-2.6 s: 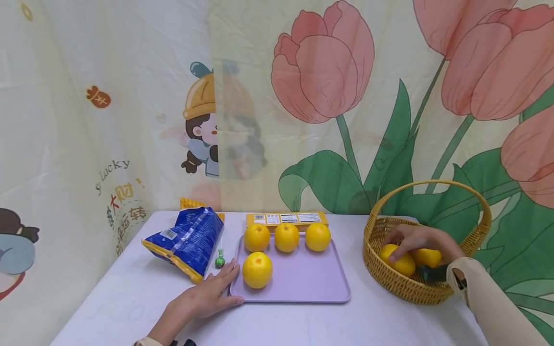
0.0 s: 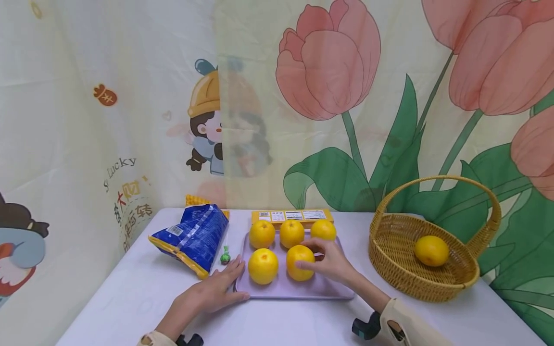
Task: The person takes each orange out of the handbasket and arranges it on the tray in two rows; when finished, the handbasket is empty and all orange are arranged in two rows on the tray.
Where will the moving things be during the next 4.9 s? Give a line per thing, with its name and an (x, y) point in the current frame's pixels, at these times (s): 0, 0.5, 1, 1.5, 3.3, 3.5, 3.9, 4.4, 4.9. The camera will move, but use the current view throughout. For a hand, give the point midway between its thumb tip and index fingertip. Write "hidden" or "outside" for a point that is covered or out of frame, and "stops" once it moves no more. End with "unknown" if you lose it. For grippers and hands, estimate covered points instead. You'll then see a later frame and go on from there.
orange: (431, 251) (431, 251) (431, 251) (431, 251) hidden (421, 251) (406, 243) (383, 254) (347, 259)
right hand: (297, 255) (293, 258) (304, 251) (365, 247) unknown

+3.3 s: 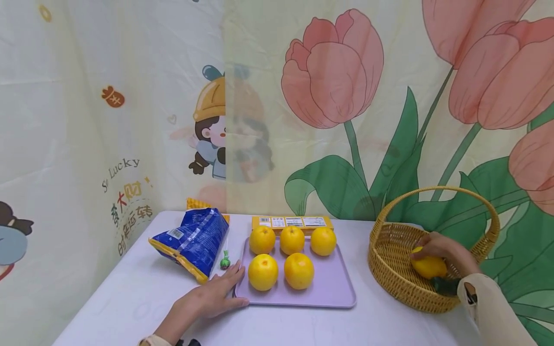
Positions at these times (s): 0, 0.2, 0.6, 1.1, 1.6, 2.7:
orange: hidden (421, 260) (406, 251) (384, 262) (349, 266) hidden

